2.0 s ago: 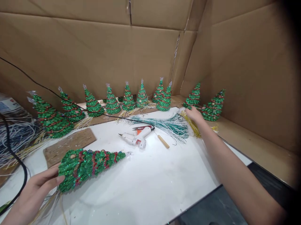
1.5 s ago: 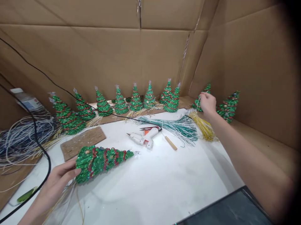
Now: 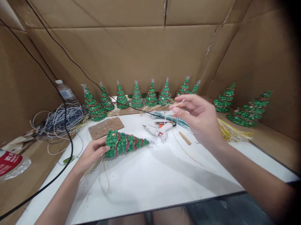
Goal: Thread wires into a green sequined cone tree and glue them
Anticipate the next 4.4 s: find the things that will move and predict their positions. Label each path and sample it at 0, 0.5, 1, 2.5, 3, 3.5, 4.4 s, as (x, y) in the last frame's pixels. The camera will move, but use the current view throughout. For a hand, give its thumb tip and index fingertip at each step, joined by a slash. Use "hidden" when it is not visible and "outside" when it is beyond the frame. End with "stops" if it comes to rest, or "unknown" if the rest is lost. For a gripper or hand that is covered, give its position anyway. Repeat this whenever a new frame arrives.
green sequined cone tree: (124, 143) (124, 143) (124, 142) (127, 148) (127, 151) stops
yellow and white wire pair: (170, 128) (154, 148) (168, 175) (149, 159) (148, 147) (145, 148) (143, 157)
left hand: (112, 146)/(117, 145) (112, 146)/(116, 144) (112, 145)/(114, 147) (113, 151)/(116, 152) (113, 154)/(119, 152) (113, 154)/(117, 152) (106, 156)/(113, 150)
right hand: (174, 109)/(177, 100) (163, 124)/(163, 122) (170, 143)/(160, 144) (152, 157)/(151, 161) (153, 146)/(150, 149) (150, 148)/(148, 150) (149, 158)/(154, 163)

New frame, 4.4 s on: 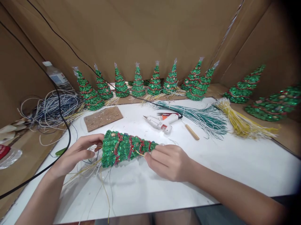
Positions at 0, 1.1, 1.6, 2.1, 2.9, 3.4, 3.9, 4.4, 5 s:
yellow and white wire pair: (142, 155) (140, 150) (140, 149) (140, 146) (137, 146) (138, 143) (136, 140) (137, 138) (135, 137)
left hand: (98, 152)/(107, 145) (107, 156)/(102, 166) (111, 157)/(103, 167) (110, 155)/(106, 164) (107, 156)/(109, 163) (105, 153)/(107, 161) (106, 152)/(115, 154) (108, 150)/(113, 152) (109, 150)/(119, 149)
right hand: (148, 156)/(155, 162) (146, 153)/(141, 144) (145, 150)/(144, 146) (145, 146)/(144, 150) (143, 146)/(141, 150) (143, 143)/(141, 147) (142, 139)/(139, 143) (142, 136)/(141, 139) (138, 138)/(138, 138)

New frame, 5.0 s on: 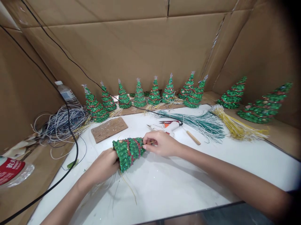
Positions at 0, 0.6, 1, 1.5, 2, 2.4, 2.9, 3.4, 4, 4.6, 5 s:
yellow and white wire pair: (143, 146) (148, 150) (148, 156) (151, 155) (148, 156) (153, 155) (152, 155) (152, 153) (150, 153) (146, 156) (143, 156)
left hand: (119, 159)/(127, 158) (126, 161)/(129, 163) (125, 161)/(121, 167) (121, 163)/(124, 163) (123, 160)/(126, 160) (122, 160)/(125, 162) (118, 162)/(124, 163) (118, 163)/(123, 164) (116, 162)/(116, 170) (112, 161)/(117, 165) (114, 159)/(122, 161)
right hand: (146, 146)/(146, 146) (155, 150)/(153, 152) (157, 153)/(156, 157) (159, 158)/(157, 159) (155, 157)/(155, 161) (166, 152)/(164, 156) (162, 152)/(160, 154) (163, 146)/(163, 150) (159, 152)/(157, 157) (151, 157)/(151, 159) (147, 156)/(148, 160)

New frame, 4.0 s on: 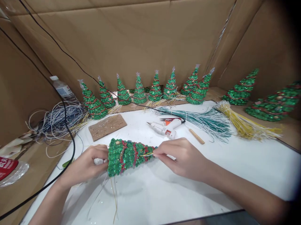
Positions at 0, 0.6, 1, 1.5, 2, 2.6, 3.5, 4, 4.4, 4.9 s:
yellow and white wire pair: (149, 154) (145, 157) (141, 157) hidden hidden hidden hidden hidden hidden hidden
left hand: (112, 163)/(112, 171) (108, 161)/(114, 165) (110, 159)/(120, 161) (114, 162)/(117, 169) (108, 154)/(108, 160) (118, 168)/(120, 139) stops
right hand: (158, 153)/(157, 159) (150, 158)/(150, 160) (146, 157)/(147, 160) (147, 156)/(146, 159) (145, 155)/(147, 157) (142, 153)/(147, 148) stops

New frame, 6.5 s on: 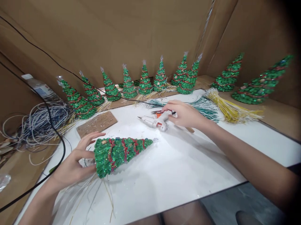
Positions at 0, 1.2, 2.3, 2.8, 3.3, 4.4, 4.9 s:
white hot glue gun: (157, 122) (169, 142) (164, 148) (165, 149) (165, 148) stops
left hand: (102, 161)/(105, 165) (105, 158)/(108, 162) (104, 160)/(108, 161) (104, 159)/(109, 161) (103, 159)/(107, 164) (105, 159)/(110, 157) (105, 159)/(112, 154)
right hand: (171, 114)/(162, 112) (169, 116)/(171, 124) (164, 123)/(165, 130) stops

